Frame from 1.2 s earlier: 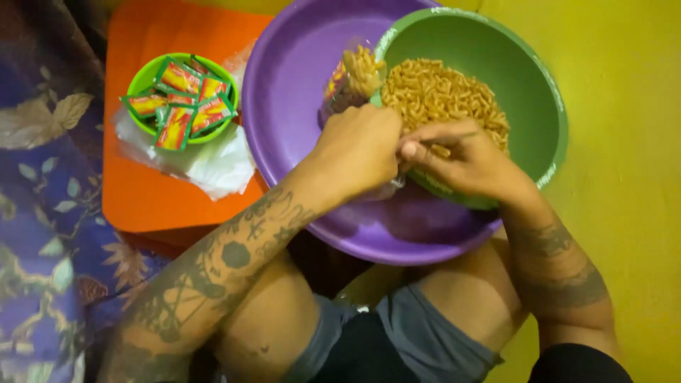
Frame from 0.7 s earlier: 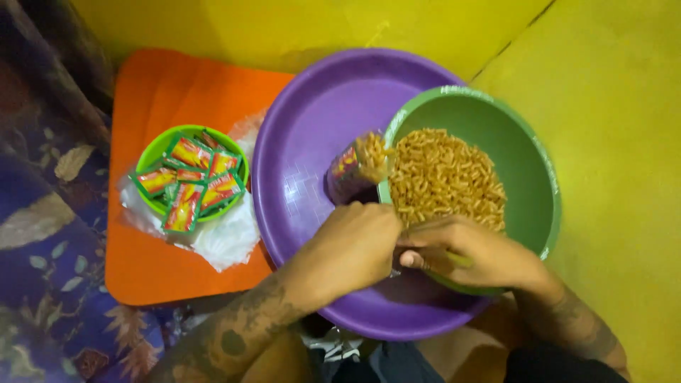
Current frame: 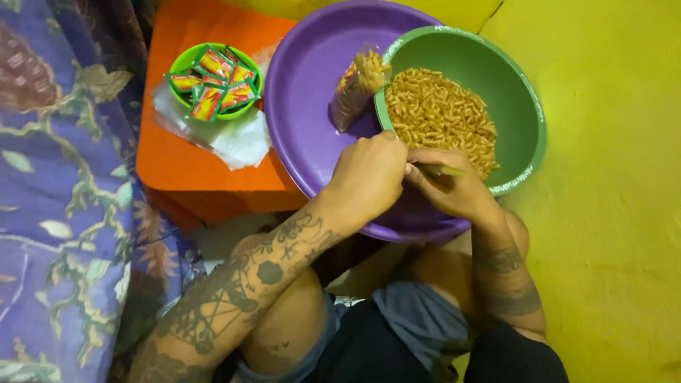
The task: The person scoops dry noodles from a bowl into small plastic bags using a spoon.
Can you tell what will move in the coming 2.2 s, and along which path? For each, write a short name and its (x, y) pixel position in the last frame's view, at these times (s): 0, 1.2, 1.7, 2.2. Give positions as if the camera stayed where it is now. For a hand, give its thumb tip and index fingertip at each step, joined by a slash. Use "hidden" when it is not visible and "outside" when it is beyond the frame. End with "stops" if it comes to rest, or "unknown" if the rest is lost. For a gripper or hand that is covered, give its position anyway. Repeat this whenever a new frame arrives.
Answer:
small clear plastic bag: hidden (408, 182) (391, 176) (394, 177)
left hand: (392, 173)/(388, 166) (396, 166)/(401, 163) (376, 174)/(391, 156) (379, 181)/(393, 158)

